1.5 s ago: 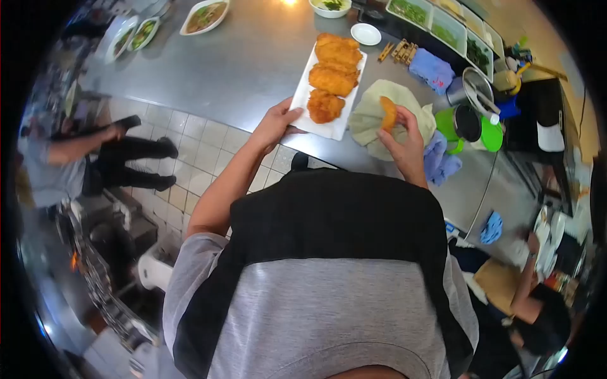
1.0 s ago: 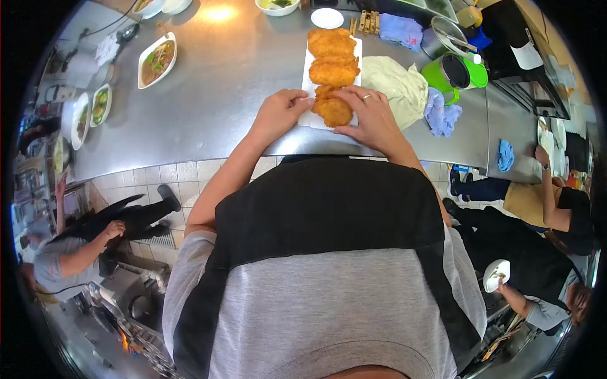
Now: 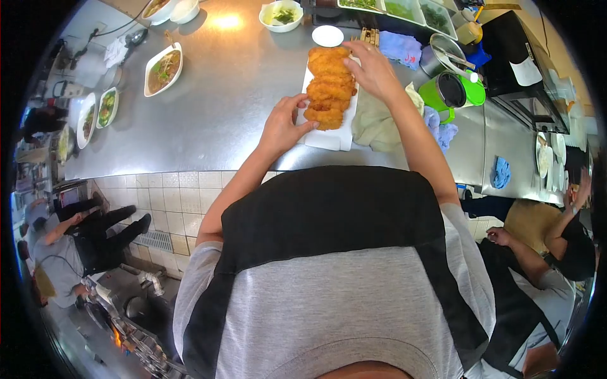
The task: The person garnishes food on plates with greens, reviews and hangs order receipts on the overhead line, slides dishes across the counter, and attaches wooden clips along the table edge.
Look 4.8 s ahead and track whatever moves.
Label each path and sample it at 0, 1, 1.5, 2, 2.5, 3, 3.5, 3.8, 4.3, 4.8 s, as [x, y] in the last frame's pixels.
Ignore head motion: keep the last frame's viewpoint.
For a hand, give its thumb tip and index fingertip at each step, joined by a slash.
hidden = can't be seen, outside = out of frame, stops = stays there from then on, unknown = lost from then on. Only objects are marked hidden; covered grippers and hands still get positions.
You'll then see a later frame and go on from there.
left hand: [315, 126]/[308, 99] [300, 116]/[294, 103] [291, 78]/[288, 68] [260, 96]/[263, 100] stops
right hand: [347, 59]/[347, 43] [382, 95]/[389, 84] [422, 43]/[416, 35] [414, 9]/[415, 5] [426, 4]/[426, 2] [406, 10]/[404, 7] outside [407, 13]/[408, 13] outside outside

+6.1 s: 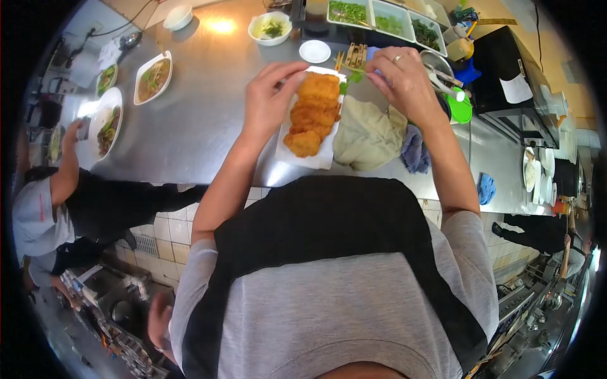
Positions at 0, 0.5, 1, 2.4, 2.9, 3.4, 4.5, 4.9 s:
green herb sprig: [352, 79] [323, 106] [315, 105] [307, 102] stops
pale green cloth: [368, 135] [368, 135] [368, 135] [368, 135] [368, 135] [362, 124] [364, 130] [376, 162]
crumpled lavender cloth: [415, 151] [415, 151] [415, 151] [415, 151] [415, 151] [415, 151] [420, 153] [425, 170]
left hand: [301, 76]/[304, 68] [312, 97]/[311, 91] [266, 161]/[266, 162] [303, 78]/[307, 88] [285, 91]/[285, 89] [359, 169]/[364, 160] [393, 173]/[403, 145] [402, 193]/[415, 177]
right hand: [372, 74]/[374, 68] [344, 101]/[346, 95] [326, 99]/[327, 94] [327, 99]/[324, 95] [340, 105]/[337, 98] [376, 139]/[379, 130] [435, 164]/[442, 155] [440, 176]/[446, 169]

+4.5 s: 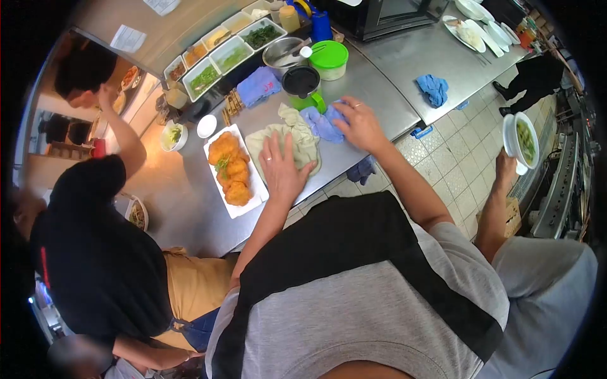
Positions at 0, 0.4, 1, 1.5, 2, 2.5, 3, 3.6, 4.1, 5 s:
white rectangular plate: [234, 171] [234, 171] [234, 171] [234, 171] [234, 171] [227, 186] [198, 209] [198, 209] [198, 209] [180, 225]
pale green cloth: [285, 145] [322, 153] [297, 105] [270, 126] [281, 145] [259, 138] [293, 181] [281, 153] [269, 136] [256, 134]
crumpled lavender cloth: [325, 123] [353, 127] [359, 61] [358, 67] stops
left hand: [309, 161]/[292, 136] [339, 167]/[334, 145] [289, 113]/[273, 100] [279, 122]/[257, 121] [232, 218]/[221, 218] [213, 224]/[211, 218] [183, 250]/[182, 247] [100, 287]/[82, 295] [150, 263]/[148, 261] [178, 256]/[178, 250]
right hand: [339, 120]/[338, 108] [366, 122]/[363, 112] [356, 66]/[353, 55] [363, 78]/[362, 66] [276, 149]/[264, 139] [249, 146]/[240, 137] [309, 180]/[289, 178] [281, 183]/[264, 169] [268, 151]/[259, 142] [258, 137]/[255, 136]

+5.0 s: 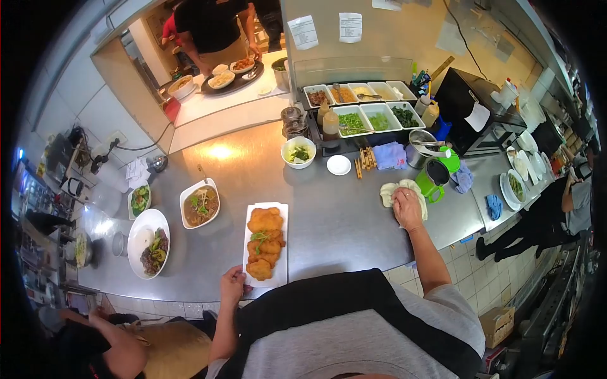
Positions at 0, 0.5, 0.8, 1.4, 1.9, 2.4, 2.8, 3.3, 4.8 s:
white rectangular plate: [266, 244] [257, 210] [257, 204] [255, 167] [247, 135] [240, 125] stops
square white bowl of brown soup: [200, 205] [200, 205] [200, 205] [200, 205] [200, 205] [200, 205] [200, 205] [200, 205] [264, 240]
wooden clip: [202, 173] [202, 173] [202, 173] [202, 173] [202, 173] [202, 173] [202, 173] [202, 173] [283, 207]
left hand: [243, 274]/[245, 268] [245, 242]/[243, 236] [246, 238]/[243, 232] [246, 200]/[247, 198] [240, 161]/[240, 159] [241, 153]/[235, 149] [272, 201]/[278, 203] [195, 232]/[193, 228] [249, 262]/[248, 253]
right hand: [397, 200]/[396, 198] [397, 198]/[396, 196] [397, 198]/[396, 196] [398, 197]/[397, 195] [398, 196]/[397, 194] [395, 196]/[397, 194] [393, 197]/[395, 196] [393, 196]/[395, 195] [272, 202]/[273, 195]

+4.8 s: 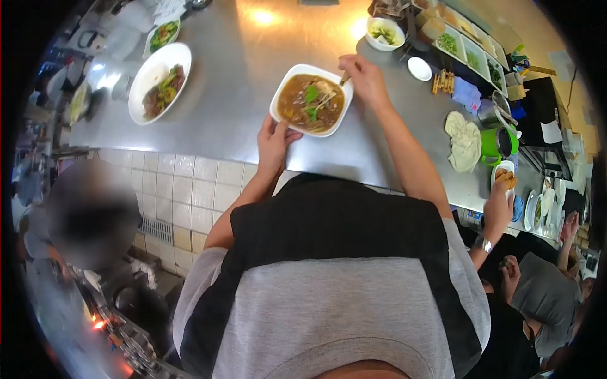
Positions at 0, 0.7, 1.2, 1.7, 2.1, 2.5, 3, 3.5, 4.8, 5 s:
wooden clip: [345, 77] [385, 132] [419, 124] [292, 194] [268, 198] [263, 196] [256, 187] hidden hidden hidden
wooden clip: hidden hidden hidden hidden hidden hidden hidden [280, 175] [348, 76] [340, 83]
left hand: [285, 120]/[285, 109] [253, 172]/[244, 162] [247, 162]/[243, 151] [271, 167]/[275, 166] [261, 165]/[264, 172] [256, 166]/[258, 173] [257, 176]/[264, 175] [261, 183]/[266, 177] [286, 119]/[291, 104] [284, 117]/[289, 104]
right hand: [342, 64]/[344, 58] [391, 141]/[395, 133] [419, 134]/[419, 135] [295, 205]/[291, 198] [267, 206]/[266, 207] [260, 203]/[261, 206] [269, 192]/[271, 188] [273, 196]/[271, 197] [360, 69]/[363, 66] [348, 73]/[354, 68]

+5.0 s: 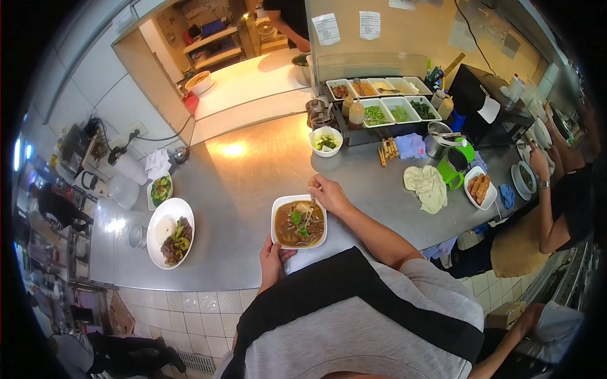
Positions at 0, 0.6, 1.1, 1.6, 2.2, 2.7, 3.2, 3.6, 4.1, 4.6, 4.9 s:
square white bowl of brown soup: [299, 222] [258, 150] [253, 119] [255, 115] [255, 115] [252, 117] [232, 121] stops
wooden clip: [314, 194] [246, 100] stops
white dish of spring rolls: [480, 189] [480, 189] [480, 189] [480, 190] [470, 204] [304, 122] [272, 113] [267, 110] stops
white order receipt: [370, 26] [370, 26] [370, 26] [370, 26] [370, 26] [370, 26] [370, 26] [370, 26] [379, 26] [349, 47] [255, 173]
left hand: [278, 242]/[278, 230] [245, 167]/[246, 162] [241, 134]/[244, 134] [242, 178]/[242, 173] [243, 148]/[244, 146] [242, 127]/[242, 126] [219, 132]/[216, 130] [221, 141]/[218, 141] [244, 222]/[243, 217] [272, 193]/[273, 188] [245, 174]/[250, 166]
right hand: [310, 189]/[313, 182] [352, 200]/[355, 185] [356, 197]/[360, 185] [485, 203]/[486, 208] [487, 224]/[487, 214] [331, 127]/[327, 120] [289, 116]/[290, 113] [298, 66]/[300, 71] [381, 21]/[382, 24] [343, 39]/[341, 41] [248, 167]/[248, 163]

